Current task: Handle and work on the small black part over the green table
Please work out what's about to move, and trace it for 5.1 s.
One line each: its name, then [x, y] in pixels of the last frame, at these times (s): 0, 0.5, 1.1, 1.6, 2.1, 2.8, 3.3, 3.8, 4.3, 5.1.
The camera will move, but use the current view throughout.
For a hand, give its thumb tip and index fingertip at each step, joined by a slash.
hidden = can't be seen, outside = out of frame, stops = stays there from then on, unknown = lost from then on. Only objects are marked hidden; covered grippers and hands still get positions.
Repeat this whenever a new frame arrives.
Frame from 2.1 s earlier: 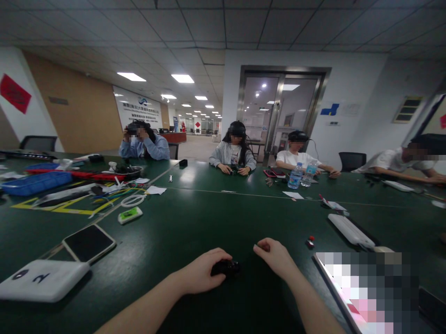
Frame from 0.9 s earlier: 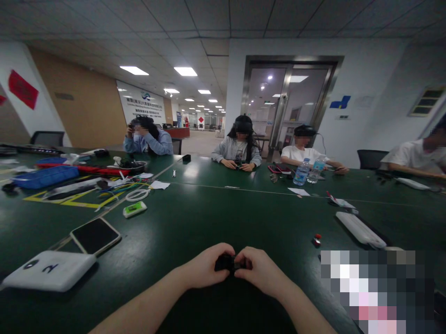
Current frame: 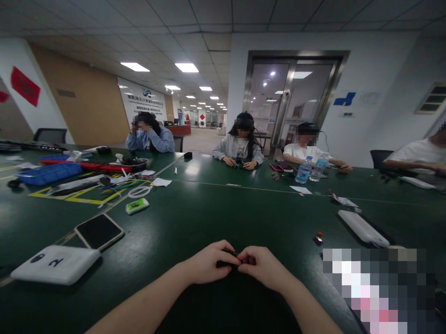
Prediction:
small black plastic part: [230, 262] [234, 254] [211, 237] [155, 214] [154, 215] stops
left hand: [229, 271]/[244, 269] [226, 267]/[240, 264] [209, 243]/[219, 237] [154, 216]/[154, 212] [154, 216]/[150, 213] [154, 217]/[158, 211] [151, 216]/[153, 212] stops
right hand: [240, 270]/[237, 266] [245, 254]/[242, 255] [248, 251]/[246, 252] [248, 252]/[246, 252] [248, 252]/[245, 253] [256, 240]/[253, 239] [260, 237]/[258, 236] [261, 239]/[258, 242] [254, 259]/[251, 256] [254, 258]/[250, 257]

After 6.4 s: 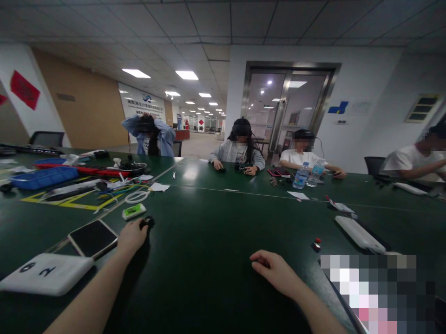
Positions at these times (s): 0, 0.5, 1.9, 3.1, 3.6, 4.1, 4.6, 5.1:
small black plastic part: [147, 223] [205, 233] [227, 261] [227, 261] [226, 259] [226, 261] [226, 261] [227, 264]
left hand: [147, 224]/[142, 220] [201, 238]/[204, 228] [225, 271]/[234, 255] [224, 270]/[234, 255] [224, 271]/[232, 250] [225, 271]/[232, 251] [225, 270]/[233, 253] [224, 270]/[236, 264]
right hand: [253, 265]/[250, 262] [252, 245]/[251, 246] [259, 240]/[259, 236] [260, 251]/[261, 252] [247, 252]/[245, 245] [234, 271]/[231, 265] [233, 271]/[229, 264] [233, 273]/[232, 268]

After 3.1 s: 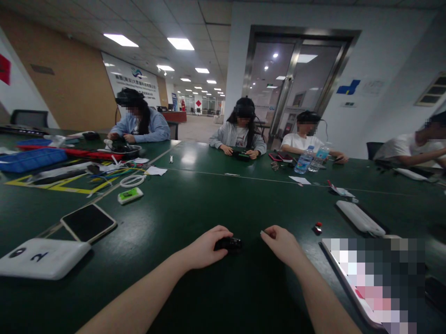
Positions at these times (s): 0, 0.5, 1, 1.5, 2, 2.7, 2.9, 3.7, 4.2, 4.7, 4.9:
small black plastic part: [229, 244] [228, 242] [228, 244] [228, 244] [229, 247] [175, 206] [156, 206] stops
left hand: [226, 253]/[236, 238] [226, 253]/[234, 233] [227, 253]/[234, 234] [227, 252]/[235, 236] [226, 253]/[238, 247] [174, 210]/[178, 203] [153, 207]/[154, 202] stops
right hand: [262, 234]/[263, 235] [249, 235]/[247, 229] [236, 253]/[233, 247] [235, 254]/[231, 247] [235, 255]/[233, 250] [258, 230]/[255, 229] [257, 231]/[254, 230] stops

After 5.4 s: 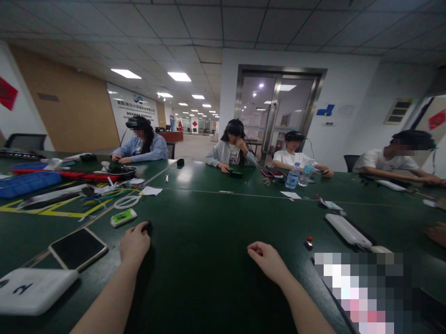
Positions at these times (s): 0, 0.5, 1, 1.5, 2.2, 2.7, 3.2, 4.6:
small black plastic part: [148, 228] [148, 227] [148, 227] [147, 228] [147, 227] [147, 227] [177, 228] [221, 264]
left hand: [144, 230]/[146, 223] [144, 230]/[145, 224] [144, 229]/[145, 223] [144, 230]/[145, 224] [145, 228]/[145, 224] [144, 229]/[144, 224] [175, 232]/[180, 227] [221, 274]/[228, 260]
right hand: [250, 251]/[247, 250] [249, 251]/[247, 250] [249, 251]/[247, 250] [249, 251]/[246, 249] [250, 251]/[246, 250] [250, 251]/[247, 249] [249, 252]/[246, 250] [260, 233]/[260, 231]

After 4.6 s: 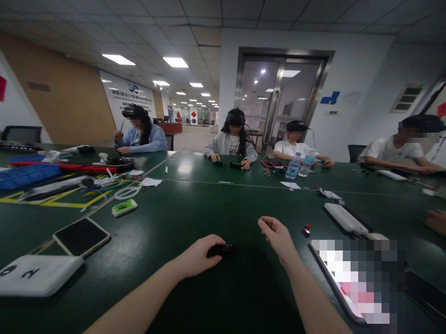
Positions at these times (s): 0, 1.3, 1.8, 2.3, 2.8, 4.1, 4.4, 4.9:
small black plastic part: [220, 250] [220, 251] [220, 251] [219, 251] [222, 252] [146, 217] stops
left hand: [220, 259]/[227, 246] [218, 261]/[229, 249] [219, 261]/[228, 249] [218, 260]/[226, 247] [218, 260]/[232, 258] [143, 219]/[144, 214] stops
right hand: [258, 221]/[259, 219] [247, 238]/[247, 235] [227, 261]/[224, 254] [228, 261]/[224, 255] [228, 265]/[225, 252] [240, 244]/[238, 242] stops

